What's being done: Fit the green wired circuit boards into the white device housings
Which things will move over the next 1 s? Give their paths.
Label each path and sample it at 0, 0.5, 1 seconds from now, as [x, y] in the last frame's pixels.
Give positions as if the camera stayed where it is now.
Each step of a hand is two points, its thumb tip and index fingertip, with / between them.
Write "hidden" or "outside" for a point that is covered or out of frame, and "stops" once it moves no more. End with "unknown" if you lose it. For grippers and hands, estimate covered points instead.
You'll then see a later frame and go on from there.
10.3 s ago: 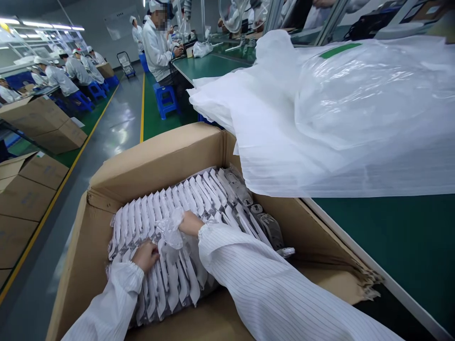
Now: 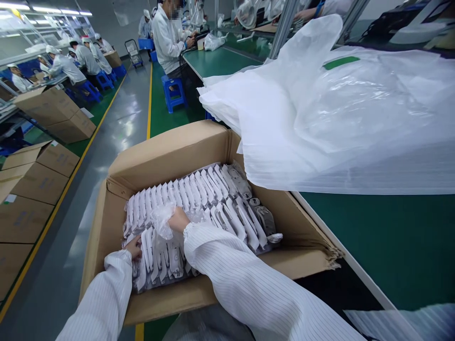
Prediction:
left hand: [145, 246]/[143, 241] [142, 242]/[140, 243] [141, 235]/[137, 242]

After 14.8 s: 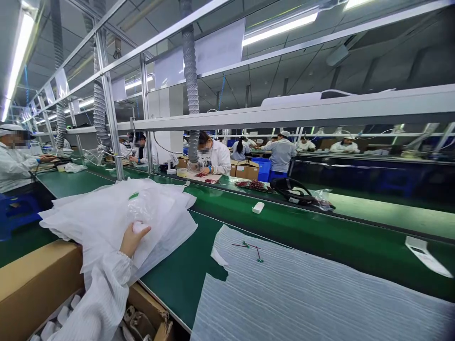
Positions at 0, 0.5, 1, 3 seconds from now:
clear plastic bag with green label: [144, 208] [142, 212] [146, 205] [153, 207]

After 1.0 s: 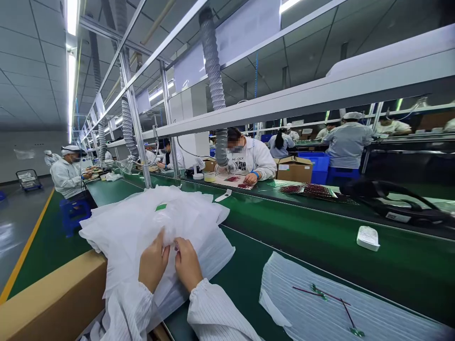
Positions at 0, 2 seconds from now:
left hand: [168, 245]/[166, 228] [194, 216]/[192, 215]
right hand: [181, 255]/[171, 246] [183, 244]/[188, 257]

